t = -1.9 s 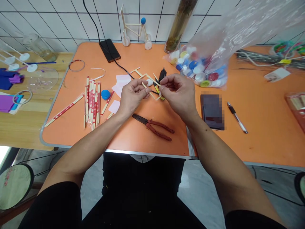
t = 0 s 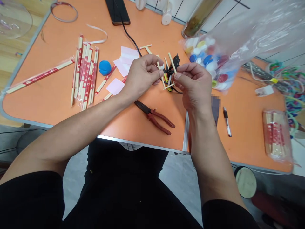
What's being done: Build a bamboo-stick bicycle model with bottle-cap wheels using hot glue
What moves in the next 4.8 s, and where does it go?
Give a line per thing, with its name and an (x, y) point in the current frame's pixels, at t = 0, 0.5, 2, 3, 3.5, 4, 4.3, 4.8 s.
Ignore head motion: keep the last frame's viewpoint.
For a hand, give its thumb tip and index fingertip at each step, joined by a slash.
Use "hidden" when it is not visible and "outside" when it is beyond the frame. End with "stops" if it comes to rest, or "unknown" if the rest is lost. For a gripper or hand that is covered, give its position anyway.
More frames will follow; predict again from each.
short bamboo stick: (161, 74) (161, 75) (159, 77) (159, 76) (159, 76) (154, 70) (149, 75) (148, 82)
left hand: (168, 72)/(162, 65) (165, 74)/(161, 67) (164, 76)/(160, 66) (164, 73)/(161, 67) (164, 73)/(161, 66) (161, 63)/(155, 60) (152, 70)/(151, 63) (147, 77)/(150, 72)
right hand: (172, 71)/(176, 70) (172, 71)/(175, 73) (167, 74)/(172, 73) (166, 74)/(171, 75) (165, 74)/(171, 74) (167, 75)/(172, 74) (169, 77)/(174, 74) (169, 77)/(173, 74)

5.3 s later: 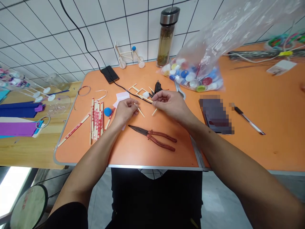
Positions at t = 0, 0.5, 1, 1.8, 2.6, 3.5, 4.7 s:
short bamboo stick: (139, 110) (140, 109) (139, 108) (133, 101) (133, 101) (143, 105) (143, 111)
left hand: (140, 105)/(139, 104) (139, 106)/(138, 106) (140, 108)/(138, 104) (134, 98)/(131, 99) (133, 99)/(131, 95) (146, 101)/(141, 100) (145, 104)/(142, 105)

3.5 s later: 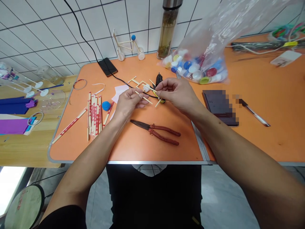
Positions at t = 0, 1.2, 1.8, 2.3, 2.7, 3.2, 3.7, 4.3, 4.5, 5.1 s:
short bamboo stick: (144, 98) (144, 104) (138, 117) (136, 118) (137, 119) (143, 114) (148, 117) stops
T-shaped bamboo stick piece: (156, 93) (159, 91) (156, 100) (152, 106) (152, 108) (154, 109) stops
left hand: (147, 93)/(142, 92) (146, 97)/(143, 98) (137, 112)/(142, 110) (131, 113)/(137, 113) (130, 116)/(135, 118) (139, 112)/(142, 115) (143, 113)/(147, 117) (144, 113)/(146, 120) (143, 114)/(146, 120) (142, 114)/(148, 113)
right hand: (153, 95)/(157, 91) (156, 94)/(160, 90) (157, 103)/(158, 101) (159, 107)/(154, 106) (160, 103)/(155, 104) (161, 96)/(159, 97) (169, 108)/(164, 110) (164, 117)/(161, 118) (163, 117)/(162, 120) (162, 117)/(163, 120)

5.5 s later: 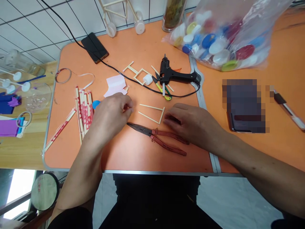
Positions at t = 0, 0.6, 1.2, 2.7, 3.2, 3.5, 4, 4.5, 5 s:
left hand: (126, 109)/(130, 110) (131, 111)/(139, 102) (130, 112)/(140, 102) (132, 113)/(141, 105) (133, 113)/(141, 106) (134, 114)/(141, 107) (135, 113)/(140, 107) (138, 116)/(146, 114) (138, 115)/(143, 120)

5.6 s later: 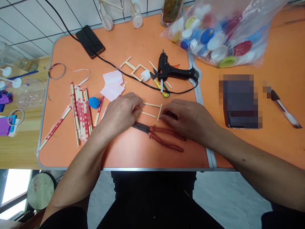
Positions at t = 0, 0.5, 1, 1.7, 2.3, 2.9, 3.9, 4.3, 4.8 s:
T-shaped bamboo stick piece: (154, 106) (154, 106) (154, 106) (154, 106) (154, 106) (154, 105) (157, 104) (159, 98) (162, 89)
left hand: (134, 110)/(140, 111) (134, 102)/(139, 98) (135, 103)/(140, 98) (136, 106)/(142, 99) (136, 105)/(146, 102) (133, 107)/(146, 100) (134, 104)/(144, 99) (134, 97)/(137, 95) (153, 107)/(151, 109)
right hand: (163, 113)/(164, 118) (162, 114)/(164, 117) (162, 114)/(164, 117) (166, 109)/(159, 103) (164, 109)/(159, 106) (164, 110)/(159, 105) (167, 106)/(164, 110) (170, 102)/(166, 107) (170, 99)/(166, 104)

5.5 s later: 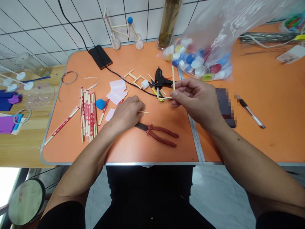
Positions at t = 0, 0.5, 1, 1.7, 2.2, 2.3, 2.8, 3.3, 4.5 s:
short bamboo stick: (142, 112) (137, 95) stops
T-shaped bamboo stick piece: (174, 87) (165, 92) (150, 94) stops
left hand: (137, 113)/(141, 113) (145, 90)/(138, 91) (140, 87)/(136, 89) (144, 91)/(140, 88) (144, 90)/(139, 85) (144, 90)/(138, 85) (146, 90)/(139, 87) (147, 91)/(139, 87) (145, 89)/(137, 87)
right hand: (167, 91)/(174, 89) (158, 97)/(165, 95) (143, 99)/(148, 93) (146, 100)/(146, 94) stops

